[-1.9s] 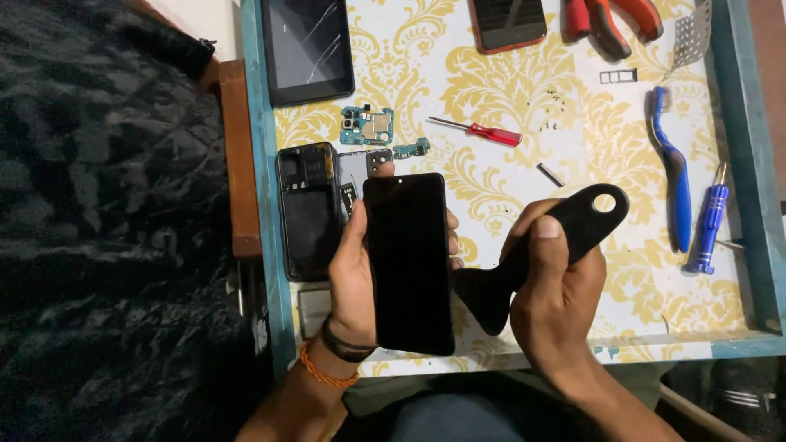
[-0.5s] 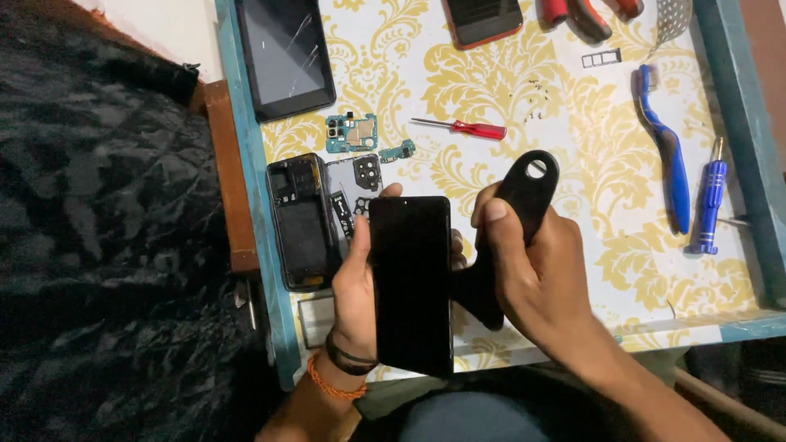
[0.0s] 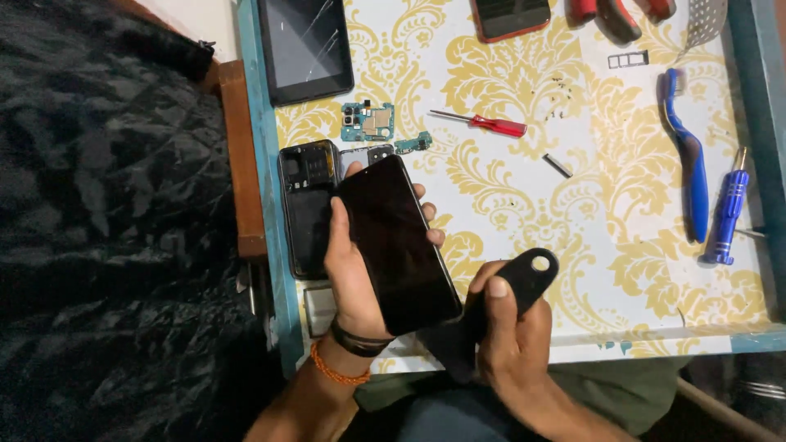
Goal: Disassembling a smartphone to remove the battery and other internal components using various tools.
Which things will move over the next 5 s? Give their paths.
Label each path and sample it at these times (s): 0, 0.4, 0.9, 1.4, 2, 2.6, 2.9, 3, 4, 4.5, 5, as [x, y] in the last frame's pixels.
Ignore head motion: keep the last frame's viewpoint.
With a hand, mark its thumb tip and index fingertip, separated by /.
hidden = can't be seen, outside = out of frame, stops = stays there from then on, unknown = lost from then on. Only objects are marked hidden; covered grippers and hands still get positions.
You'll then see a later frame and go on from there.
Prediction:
black phone display panel with tan backing: [398, 244] [393, 246] [376, 247] [365, 252] [382, 253] [392, 253] [380, 258] [377, 258] [382, 271] [428, 237] [454, 232]
phone midframe with silver plate: [398, 244] [393, 246] [376, 247] [365, 252] [382, 253] [392, 253] [380, 258] [377, 258] [379, 272] [425, 240] [449, 235]
gray plastic scraper: [489, 309] [530, 295] [480, 328] [494, 354] [548, 344] [498, 339] [477, 359] [475, 360] [471, 341] [518, 342] [516, 332]
left hand: [338, 200]/[363, 164] [322, 207]/[352, 167] [297, 223]/[320, 173] [285, 229]/[303, 177] [308, 210]/[337, 168] [320, 215]/[351, 172] [303, 230]/[328, 183] [301, 236]/[324, 185] [374, 261]/[348, 184] [470, 340]/[374, 173] [489, 335]/[469, 238]
right hand: [501, 278]/[475, 292] [547, 271]/[522, 270] [483, 305]/[487, 302] [501, 335]/[515, 340] [565, 338]/[574, 341] [506, 327]/[516, 333] [490, 361]/[478, 344] [486, 363]/[477, 344] [478, 363]/[483, 337] [510, 331]/[511, 317] [512, 333]/[518, 315]

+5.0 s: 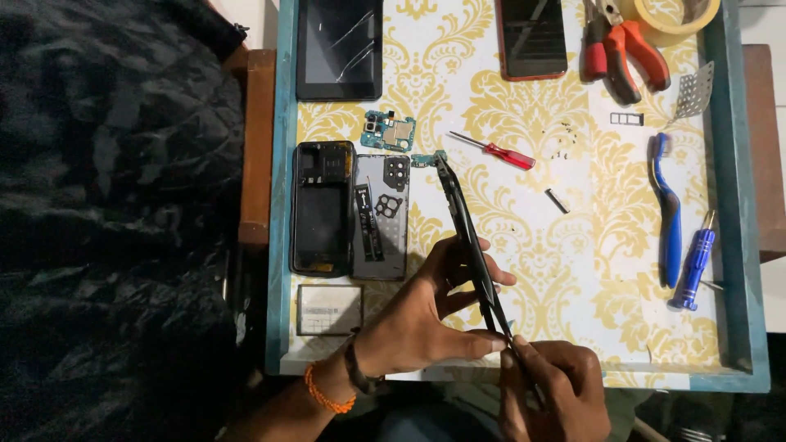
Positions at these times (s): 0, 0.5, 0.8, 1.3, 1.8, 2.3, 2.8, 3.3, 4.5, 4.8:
black phone display panel with tan backing: [474, 249] [475, 252] [474, 255] [443, 243] [444, 241] [453, 248] [484, 272] [499, 279] [515, 303] [490, 297]
phone midframe with silver plate: [469, 252] [471, 255] [470, 256] [437, 245] [439, 244] [447, 251] [474, 273] [485, 281] [499, 306] [483, 298]
gray plastic scraper: [513, 351] [517, 356] [512, 352] [494, 341] [516, 353] [506, 346] [549, 345] [532, 349] [528, 374] [525, 384]
left hand: [499, 349]/[486, 257] [500, 348]/[489, 268] [500, 348]/[489, 271] [481, 333]/[457, 266] [490, 330]/[457, 254] [495, 334]/[465, 279] [511, 356]/[481, 298] [523, 366]/[489, 302] [536, 403]/[510, 313] [526, 385]/[499, 309]
right hand: [508, 352]/[518, 336] [517, 367]/[527, 375] [502, 351]/[513, 384] [495, 353]/[496, 333] [520, 366]/[519, 376] [503, 357]/[502, 349] [546, 361]/[545, 359] [527, 361]/[531, 363] [523, 408]/[550, 403] [545, 420]/[522, 365]

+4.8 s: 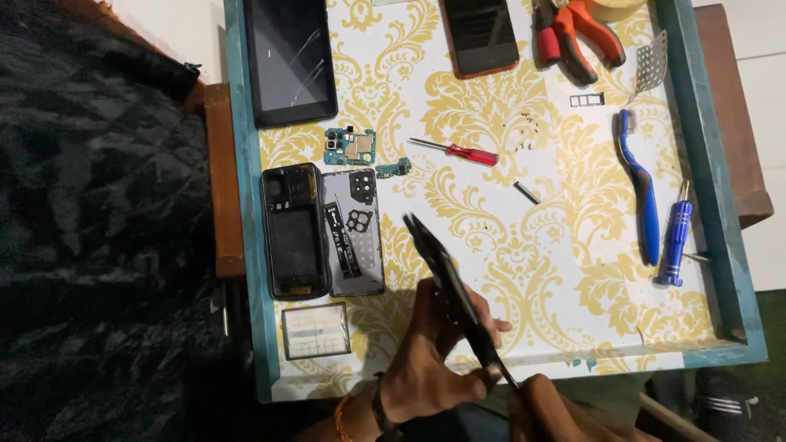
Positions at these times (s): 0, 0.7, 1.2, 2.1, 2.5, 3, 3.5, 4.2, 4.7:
black phone display panel with tan backing: [457, 297] [467, 291] [460, 251] [513, 261] [516, 260] [518, 264] [520, 263] [572, 251] [583, 252]
phone midframe with silver plate: [450, 300] [453, 301] [420, 271] [441, 265] [443, 262] [437, 261] [439, 260] [440, 262] [447, 263]
gray plastic scraper: [508, 378] [506, 364] [520, 345] [581, 278] [584, 268] [590, 264] [589, 263] [654, 267] [668, 271]
left hand: [500, 382]/[466, 308] [491, 378]/[474, 312] [455, 356]/[458, 289] [450, 333]/[429, 297] [433, 304]/[441, 277] [429, 279]/[437, 269] [427, 278]/[419, 243] [411, 266]/[408, 233] [439, 292]/[420, 238]
right hand: [532, 413]/[502, 360] [524, 374]/[522, 387] [530, 364]/[541, 379] [532, 292]/[541, 293] [534, 286]/[548, 297] [543, 289]/[553, 288] [544, 285]/[554, 284] [590, 287]/[599, 282] [601, 289]/[608, 289]

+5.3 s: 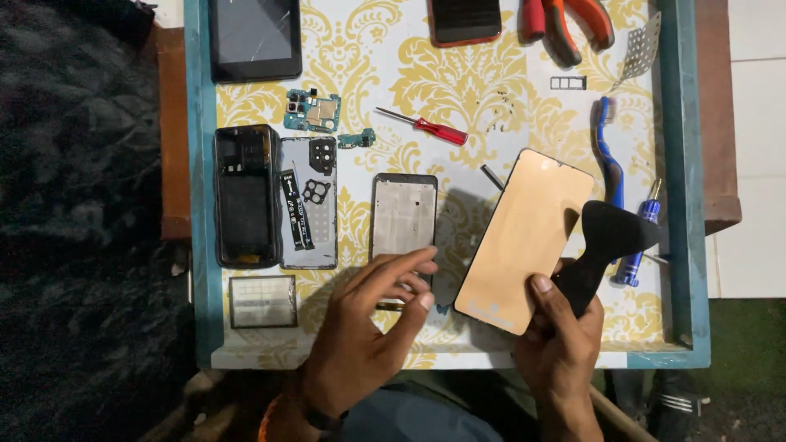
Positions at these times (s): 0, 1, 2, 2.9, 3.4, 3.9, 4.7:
black phone display panel with tan backing: [523, 242] [414, 256] [387, 253] [448, 277] [518, 239] [540, 238] [553, 245]
gray plastic scraper: [594, 260] [540, 290] [568, 250] [561, 235] stops
left hand: [425, 296]/[433, 250] [433, 316]/[405, 219] [392, 284]/[422, 243] [414, 285]/[420, 255] unknown
right hand: [540, 279]/[544, 281] [565, 307]/[510, 280] [567, 259]/[581, 241] [477, 296]/[471, 278] [520, 269]/[523, 260] [543, 272]/[543, 280] [556, 277]/[555, 274]

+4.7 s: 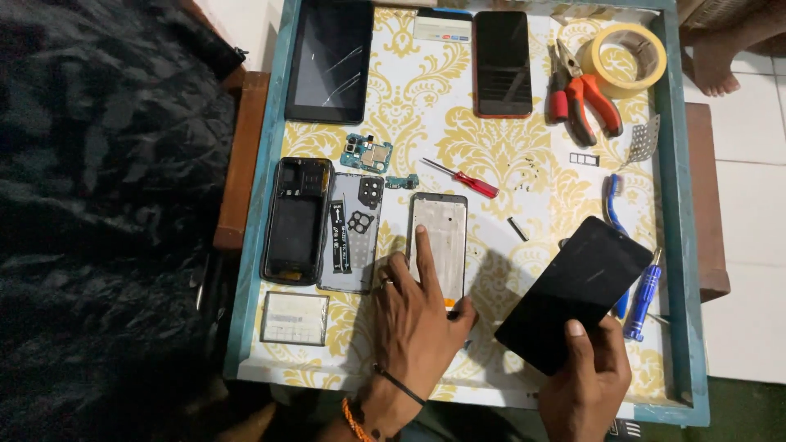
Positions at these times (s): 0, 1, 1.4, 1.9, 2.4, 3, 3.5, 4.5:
black phone display panel with tan backing: [574, 295] [511, 291] [507, 290] [511, 276] [528, 272] [521, 273] stops
left hand: [465, 297]/[417, 227] [475, 320]/[442, 257] [476, 319]/[476, 287] [476, 328]/[475, 294] [452, 319]/[445, 322] [394, 315]/[393, 321] [330, 301]/[336, 336] [324, 310]/[330, 306]
right hand: [576, 324]/[574, 322] [524, 313]/[528, 300] [519, 320]/[514, 298] [504, 338]/[515, 303] [517, 329]/[531, 303] [516, 329]/[531, 305] [515, 330]/[533, 306] [513, 331]/[527, 306]

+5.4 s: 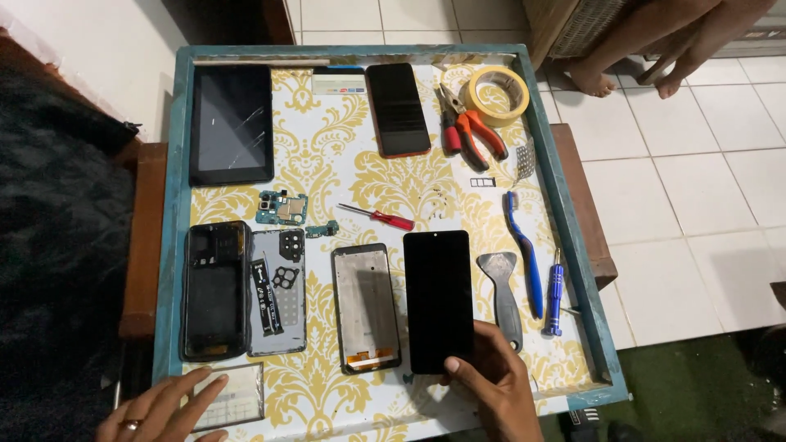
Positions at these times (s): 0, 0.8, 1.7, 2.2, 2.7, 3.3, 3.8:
black phone display panel with tan backing: [438, 301] [437, 302] [313, 354] [289, 409] [281, 409] stops
white phone battery with black edges: [228, 397] [227, 401] [190, 430] [226, 428] [220, 425] [224, 415] [231, 415]
left hand: [224, 425]/[221, 375] [217, 429]/[223, 369] outside/[187, 400] outside/[223, 404] outside/[218, 402] outside/[219, 395] outside/[229, 402]
right hand: [448, 357]/[455, 329] [447, 358]/[454, 328] [370, 378]/[363, 352] [332, 395]/[304, 375] [308, 402]/[287, 372] [297, 401]/[276, 370] [297, 404]/[280, 375]

